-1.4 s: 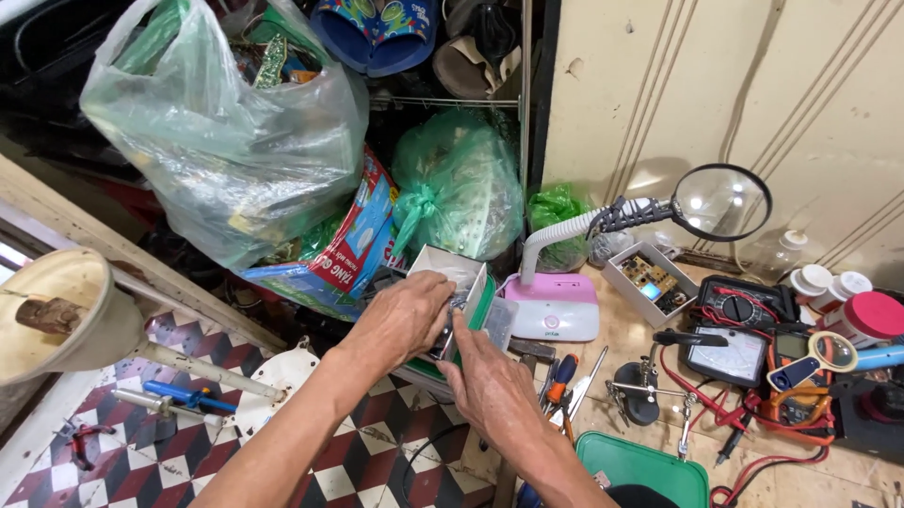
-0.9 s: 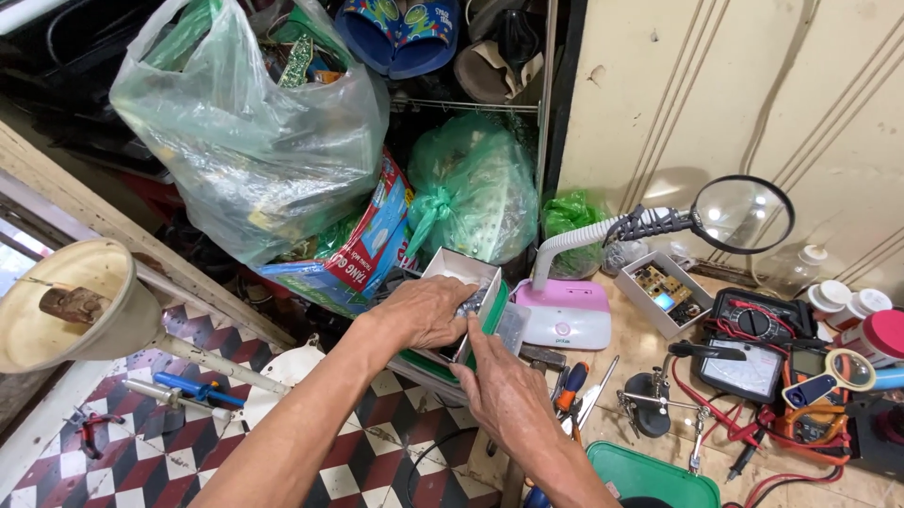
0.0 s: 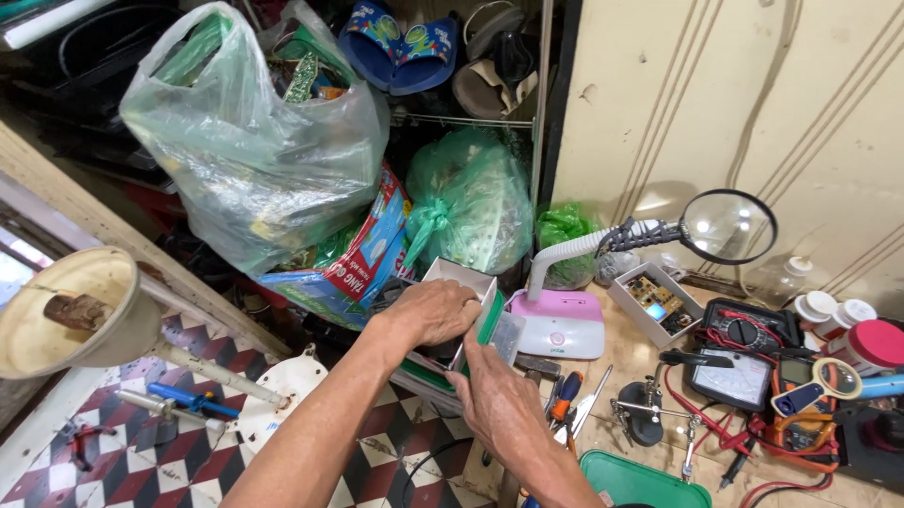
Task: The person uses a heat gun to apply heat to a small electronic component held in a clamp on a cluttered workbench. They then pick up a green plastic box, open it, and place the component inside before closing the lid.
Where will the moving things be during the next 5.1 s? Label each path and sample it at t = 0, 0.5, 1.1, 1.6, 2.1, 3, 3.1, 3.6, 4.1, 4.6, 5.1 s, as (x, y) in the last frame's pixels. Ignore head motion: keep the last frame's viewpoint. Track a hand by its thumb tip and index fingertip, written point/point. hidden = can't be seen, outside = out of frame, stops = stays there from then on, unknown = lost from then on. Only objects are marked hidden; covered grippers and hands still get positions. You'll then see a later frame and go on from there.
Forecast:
left hand: (474, 305)/(462, 318) (472, 297)/(456, 320) (473, 297)/(454, 320) (480, 292)/(451, 324) (492, 284)/(456, 321) (487, 288)/(468, 303) (486, 286)/(468, 299) (477, 284)/(466, 291) (448, 362)/(444, 325) (452, 327)/(455, 299) (462, 315)/(468, 289)

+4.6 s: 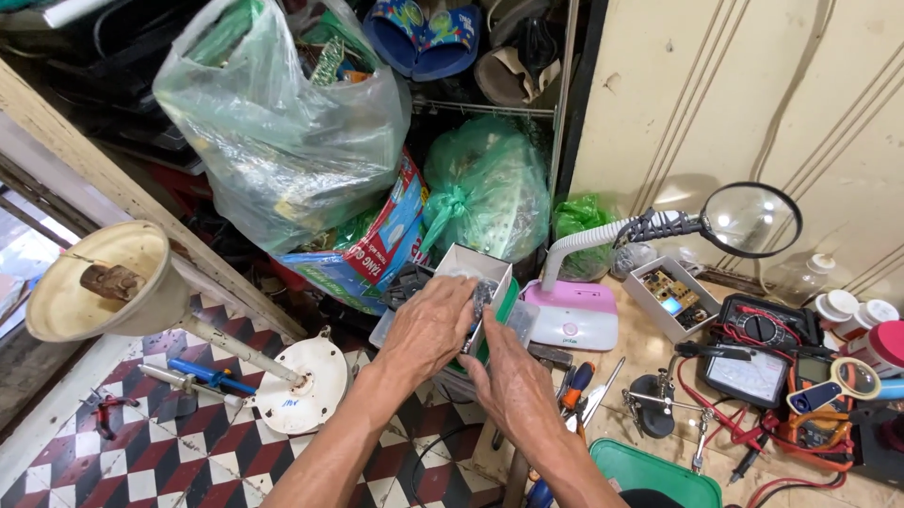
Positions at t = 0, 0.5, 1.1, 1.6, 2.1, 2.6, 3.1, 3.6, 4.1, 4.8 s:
left hand: (468, 310)/(472, 283) (478, 299)/(484, 275) (472, 319)/(476, 298) (438, 319)/(456, 296) (388, 428)/(374, 382) (390, 483)/(383, 458) (414, 460)/(408, 429) (416, 409)/(392, 351) (407, 404)/(408, 349) (372, 438)/(362, 406)
right hand: (462, 363)/(485, 307) (461, 361)/(486, 304) (461, 366)/(488, 308) (546, 355)/(551, 317) (529, 389)/(550, 318) (488, 371)/(509, 321) (511, 374)/(529, 321) (544, 384)/(558, 333) (530, 388)/(544, 339) (553, 386)/(568, 339)

